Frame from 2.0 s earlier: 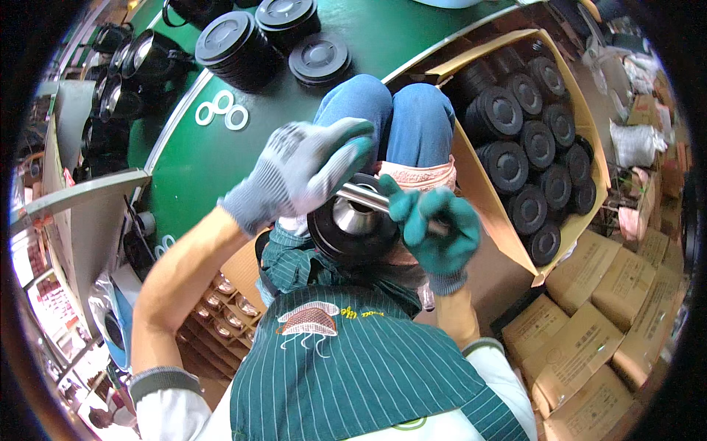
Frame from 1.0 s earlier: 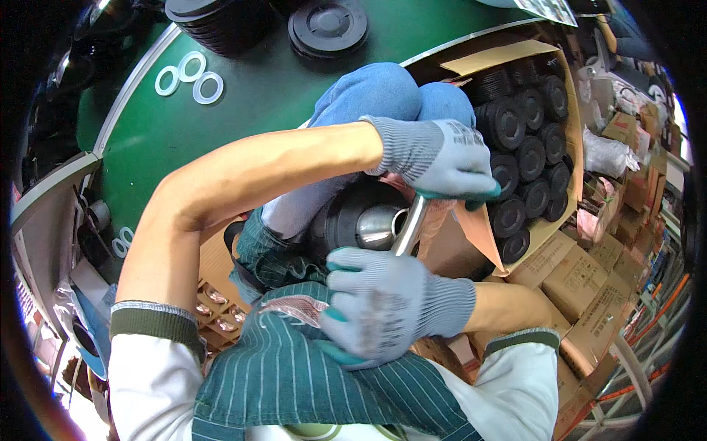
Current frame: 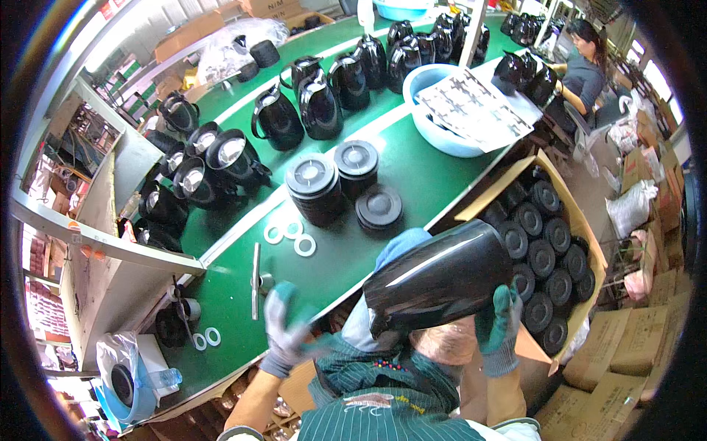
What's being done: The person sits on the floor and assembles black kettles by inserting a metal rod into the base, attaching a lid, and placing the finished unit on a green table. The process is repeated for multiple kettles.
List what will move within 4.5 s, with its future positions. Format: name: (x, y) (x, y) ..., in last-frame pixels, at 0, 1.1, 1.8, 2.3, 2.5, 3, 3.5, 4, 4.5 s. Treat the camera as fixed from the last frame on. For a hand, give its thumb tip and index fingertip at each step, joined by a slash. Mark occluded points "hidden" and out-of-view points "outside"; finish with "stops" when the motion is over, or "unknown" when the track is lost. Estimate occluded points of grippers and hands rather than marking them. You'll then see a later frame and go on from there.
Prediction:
black kettle: (436, 278) (253, 97) (256, 102) stops
black kettle: (235, 161) (235, 161) (234, 152) (291, 279) (318, 292) (305, 305) (303, 294) (354, 309) (374, 326)
round black base lid: (379, 205) (379, 205) (379, 205) (379, 205) (379, 205) (379, 205) (382, 201) (399, 306) (420, 329)
left hand: (326, 333)/(306, 300) (252, 98)/(248, 92) (228, 185)/(227, 167) (291, 329)/(294, 318) (270, 327)/(262, 309) (303, 321)/(307, 304) (306, 310)/(307, 293) (331, 316)/(343, 297) (355, 339)/(364, 310)
right hand: (492, 295)/(487, 265) (472, 252)/(450, 244) (431, 246)/(402, 245) (313, 322)/(307, 302) (342, 336)/(347, 312) (347, 347)/(344, 318) (371, 230)/(395, 179) (388, 359)/(394, 282) (404, 382)/(416, 314)

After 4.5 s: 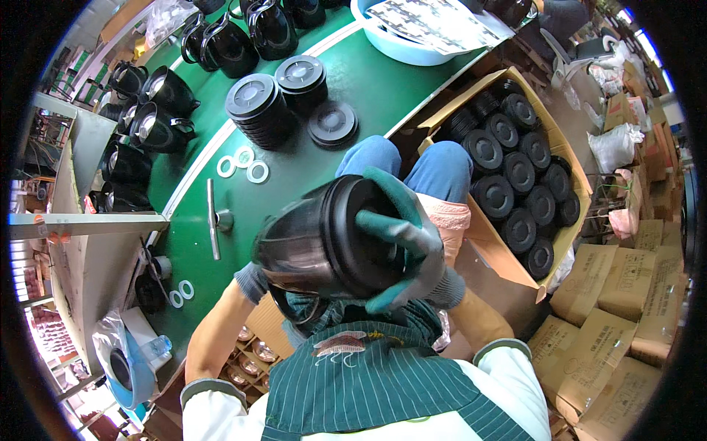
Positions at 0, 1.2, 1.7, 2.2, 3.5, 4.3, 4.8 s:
metal T-handle wrench: (214, 219) (214, 219) (214, 219) (214, 219) hidden (395, 231) (286, 157)
black kettle: (323, 240) (331, 243) (334, 237) (433, 226) (389, 269) (389, 269) (389, 258)
round black base lid: (368, 236) (377, 227) (379, 225) (433, 172) (412, 242) (366, 230) (382, 233)
left hand: (313, 262)/(320, 229) (282, 248)/(274, 215) (278, 245)/(280, 220) (327, 260)/(332, 234) (431, 269)/(410, 187) (425, 178)/(458, 162) (270, 170)/(278, 160)
right hand: (362, 306)/(361, 216) (373, 235)/(366, 167) (378, 247)/(370, 181) (460, 199)/(431, 152) (400, 175)/(378, 163) (354, 329)/(363, 302) (385, 280)/(419, 211)

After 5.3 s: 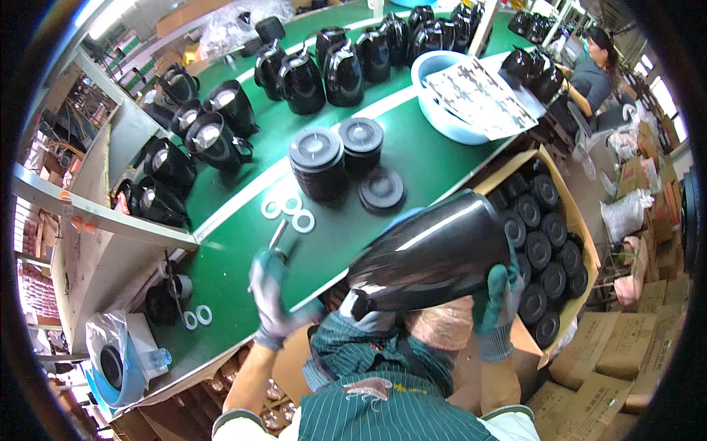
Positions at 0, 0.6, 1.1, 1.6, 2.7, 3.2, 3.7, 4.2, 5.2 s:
black kettle: (429, 256) (268, 110) (286, 108) stops
black kettle: (231, 106) (231, 106) (229, 101) (225, 127) (316, 293) (333, 295) (342, 303) (343, 302) (346, 290)
round black base lid: (381, 189) (381, 189) (381, 189) hidden (377, 189) (385, 285) (405, 310) (410, 309) (418, 287)
left hand: (316, 296)/(275, 260) (267, 125)/(254, 102) (231, 109)/(227, 94) (185, 161)/(191, 133) (321, 307)/(315, 277) (307, 300)/(315, 281) (314, 297)/(332, 285) (310, 284)/(325, 273) (306, 275)/(310, 254)
right hand: (486, 272)/(484, 237) (404, 222)/(380, 211) (414, 234)/(398, 228) (332, 227)/(327, 153) (365, 207)/(388, 164) (380, 335)/(379, 240) (393, 363)/(409, 271) (403, 363)/(416, 263) (430, 328)/(424, 263)

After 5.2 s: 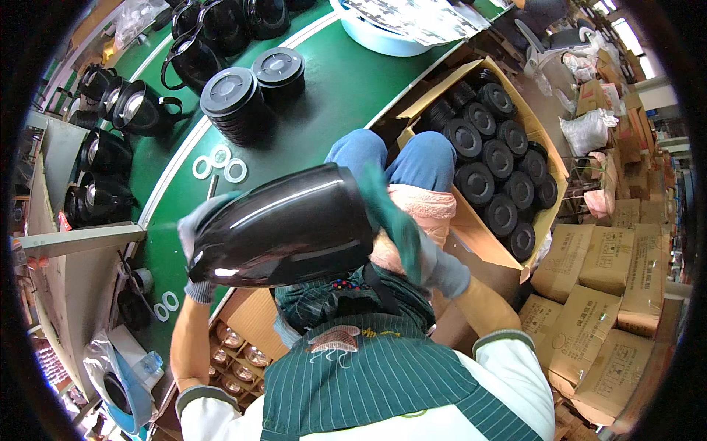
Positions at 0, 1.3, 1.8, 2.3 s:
metal T-handle wrench: (213, 187) (213, 187) (369, 195) (369, 215)
black kettle: (282, 229) (379, 242) (370, 241) (377, 249)
round black base lid: (365, 209) (376, 221) (367, 233) (374, 241)
left hand: (237, 224)/(237, 200) (239, 223)/(214, 202) (347, 232)/(351, 183) (368, 212)/(343, 166)
right hand: (387, 255)/(367, 182) (389, 249)/(380, 184) (410, 191)/(395, 161) (398, 167)/(368, 168)

